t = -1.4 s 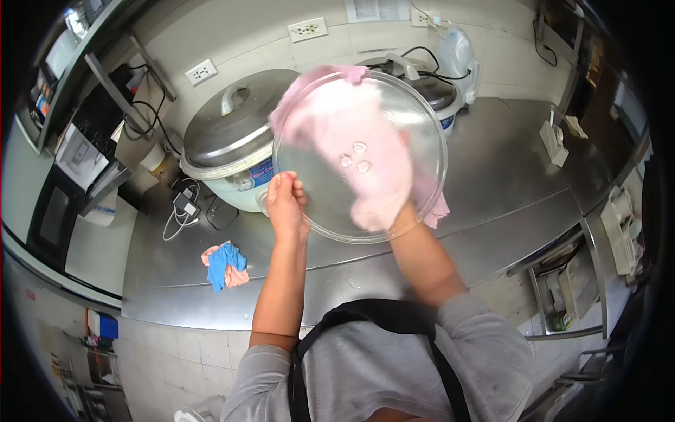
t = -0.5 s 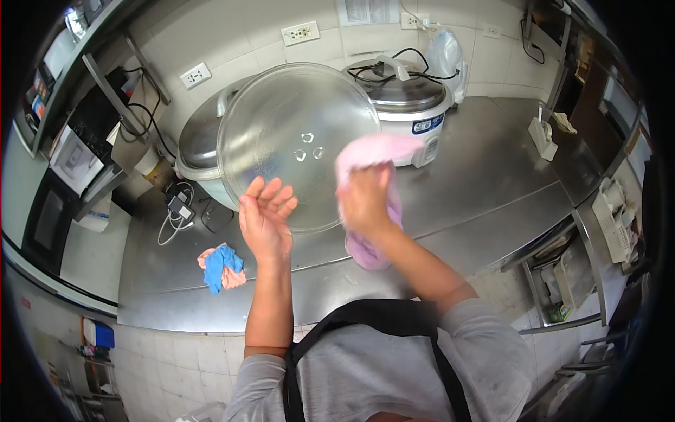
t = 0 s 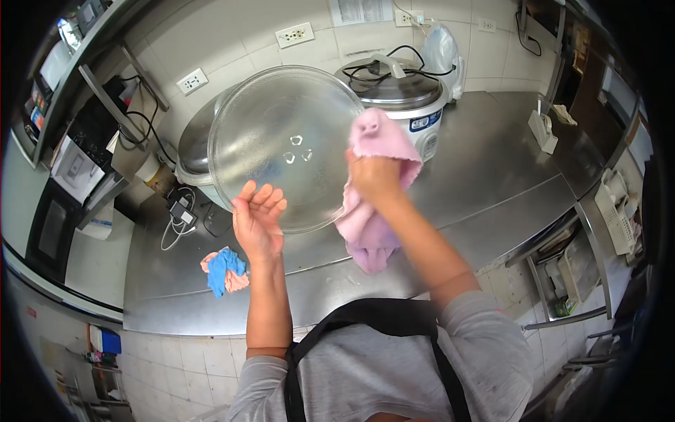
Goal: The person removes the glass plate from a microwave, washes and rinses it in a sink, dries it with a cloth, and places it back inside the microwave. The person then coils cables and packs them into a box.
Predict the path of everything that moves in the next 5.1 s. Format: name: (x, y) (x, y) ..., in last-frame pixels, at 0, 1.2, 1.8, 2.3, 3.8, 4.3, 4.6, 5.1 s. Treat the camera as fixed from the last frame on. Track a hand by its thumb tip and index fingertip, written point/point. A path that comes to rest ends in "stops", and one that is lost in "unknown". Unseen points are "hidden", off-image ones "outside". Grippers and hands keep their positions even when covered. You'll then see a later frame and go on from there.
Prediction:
round glass microwave plate: (291, 149) (130, 267) (119, 274) (96, 254) hidden hidden hidden (78, 178)
pink drying cloth: (378, 188) (242, 237) (252, 240) (257, 260) stops
left hand: (231, 199)/(251, 183) (119, 299)/(127, 288) (111, 299)/(115, 292) (86, 274)/(91, 267) (81, 187)/(83, 184) unknown
right hand: (349, 159)/(352, 158) (175, 244)/(176, 237) (168, 248)/(172, 228) (104, 260)/(95, 263) (89, 181)/(93, 168) unknown

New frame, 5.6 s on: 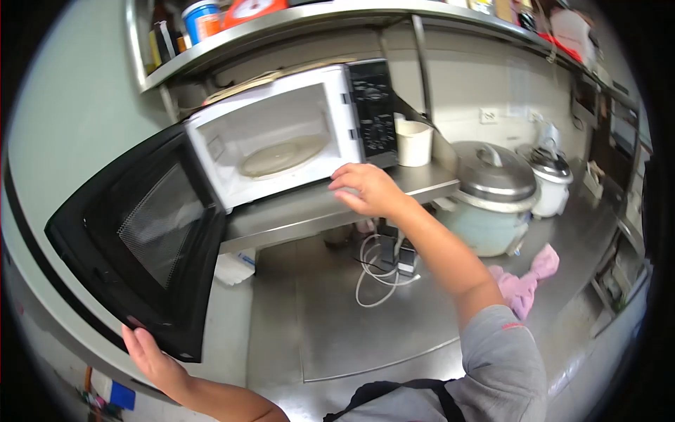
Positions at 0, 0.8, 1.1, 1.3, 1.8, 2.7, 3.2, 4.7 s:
black microwave door: (148, 232) (259, 142) (268, 145) stops
small black speaker: (385, 247) (385, 247) (385, 247) (381, 246) (378, 248) (329, 326) stops
small black speaker with silver base: (407, 255) (407, 255) (406, 253) (404, 254) (408, 252) (353, 321) stops
white paper tub: (413, 143) (413, 143) (413, 143) (413, 143) (413, 143) (413, 143) (413, 143) (390, 105)
left hand: (137, 328)/(126, 311) (353, 153)/(336, 129) (402, 236)/(399, 225) (391, 252)/(372, 238) (389, 254)/(376, 253) (316, 326)/(288, 314) (244, 195)/(216, 182) unknown
right hand: (341, 194)/(337, 186) (432, 264)/(433, 256) (408, 268)/(422, 242) (406, 267)/(416, 245) (405, 265)/(410, 255) (371, 294)/(367, 273) (384, 166)/(394, 141) (393, 98)/(390, 89)

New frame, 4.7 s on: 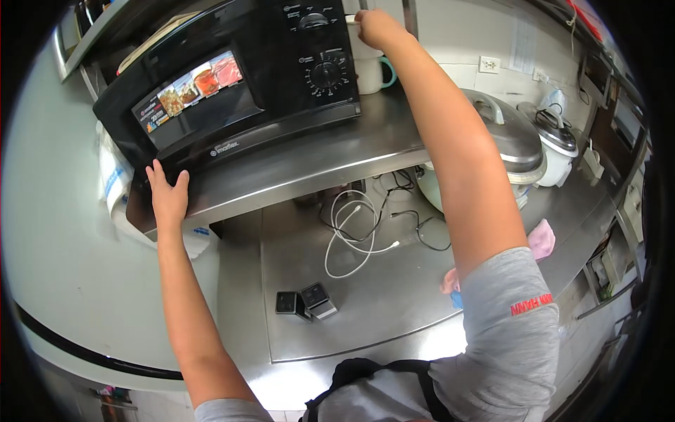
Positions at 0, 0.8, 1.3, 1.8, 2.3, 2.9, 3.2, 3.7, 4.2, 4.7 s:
small black speaker: (291, 305) (290, 305) (292, 304) (292, 252) (397, 80) stops
small black speaker with silver base: (317, 301) (319, 299) (417, 163) (370, 69) (367, 76) (364, 84) (364, 84) hidden hidden hidden
right hand: (365, 27)/(362, 17) (322, 318)/(322, 279) (394, 208)/(425, 134) (360, 73)/(378, 54) (464, 177)/(456, 161) (343, 219)/(347, 218) (344, 241)/(342, 235) (245, 177)/(231, 135) unknown

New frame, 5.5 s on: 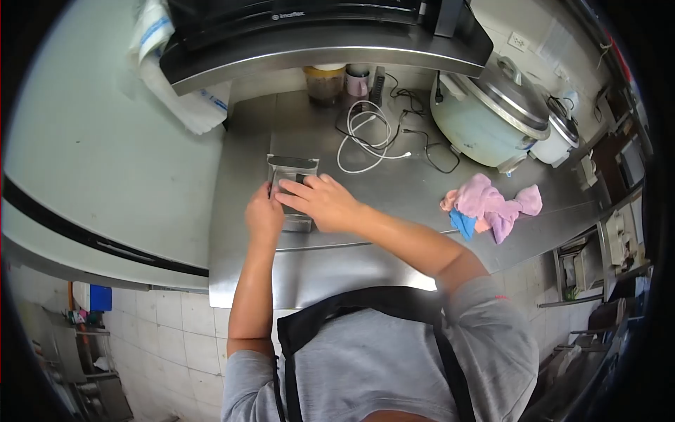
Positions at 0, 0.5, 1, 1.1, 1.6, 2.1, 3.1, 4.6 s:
white cable: (365, 137) (365, 137) (365, 139) (367, 136) (379, 150) (375, 159) (367, 183) (364, 199)
left hand: (275, 189)/(267, 184) (254, 189)/(236, 181) (265, 194)/(240, 178) (307, 186)/(289, 157) (396, 138)/(389, 127) (381, 159)/(388, 159) (351, 153)/(350, 155) (356, 179)/(373, 198)
right hand: (313, 212)/(293, 205) (327, 198)/(317, 192) (356, 176)/(360, 173) (363, 160)/(368, 158) (395, 81)/(394, 86) (405, 89)/(400, 86) (374, 173)/(372, 169) (382, 165)/(379, 172)

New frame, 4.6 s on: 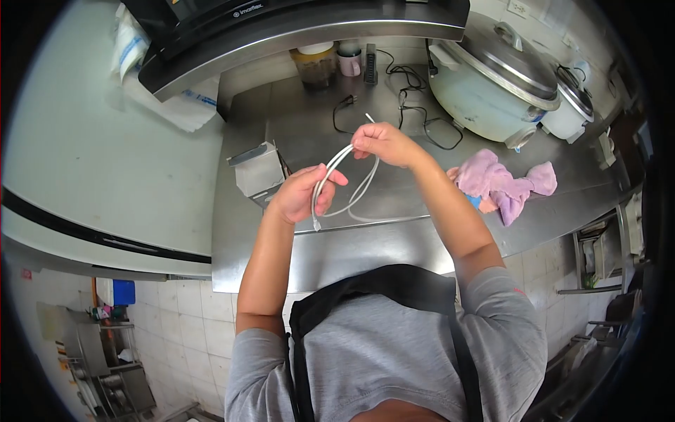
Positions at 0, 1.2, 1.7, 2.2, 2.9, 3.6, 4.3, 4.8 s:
white cable: (346, 181) (366, 180) (352, 175) (341, 180) (339, 159) (275, 120) (192, 150) (315, 153)
left hand: (322, 162)/(343, 180) (319, 151)/(333, 156) (343, 166)/(351, 178) (309, 175)/(327, 194) (331, 154)/(338, 168) (238, 175)/(265, 151) (208, 118)/(221, 109) (266, 188)/(306, 198)
right hand: (353, 146)/(352, 152) (401, 123)/(399, 131) (349, 113)/(351, 142) (359, 130)/(362, 142) (346, 199)/(345, 188) (348, 169)/(348, 170) (327, 207)/(326, 222) (307, 153)/(292, 171)

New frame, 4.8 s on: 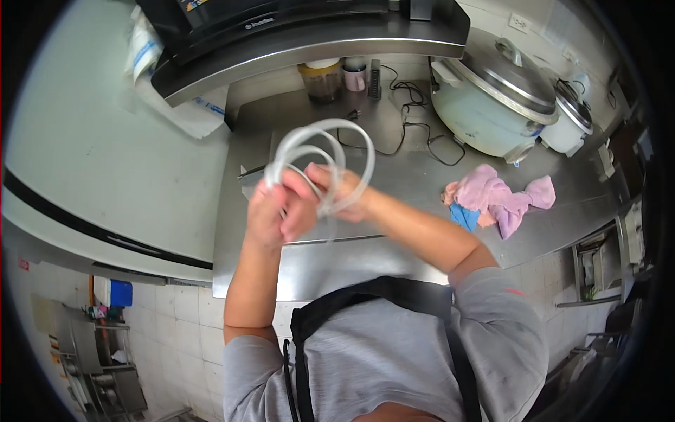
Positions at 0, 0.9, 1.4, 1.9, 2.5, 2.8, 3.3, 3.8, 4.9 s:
small cardboard box: (256, 181) (256, 181) (252, 187) (260, 180) (264, 181) (267, 187) (273, 190) (271, 189) (285, 178)
white cable: (321, 164) (253, 180) (264, 180) (279, 119) (285, 114) (272, 167) (264, 171) (266, 172) (273, 180)
left hand: (275, 194)/(312, 205) (253, 185)/(254, 179) (253, 191)/(248, 158) (261, 163)/(255, 161) (253, 160)/(251, 167) (240, 162)/(249, 171) (247, 170)/(227, 148) (256, 167)/(241, 146) (258, 185)/(246, 169)
right hand: (313, 164)/(298, 181) (265, 168)/(261, 158) (275, 164)/(274, 165) (294, 109)/(291, 117) (299, 104)/(296, 107) (285, 154)/(287, 150) (273, 162)/(275, 157) (270, 168)/(270, 155) (297, 173)/(293, 173)

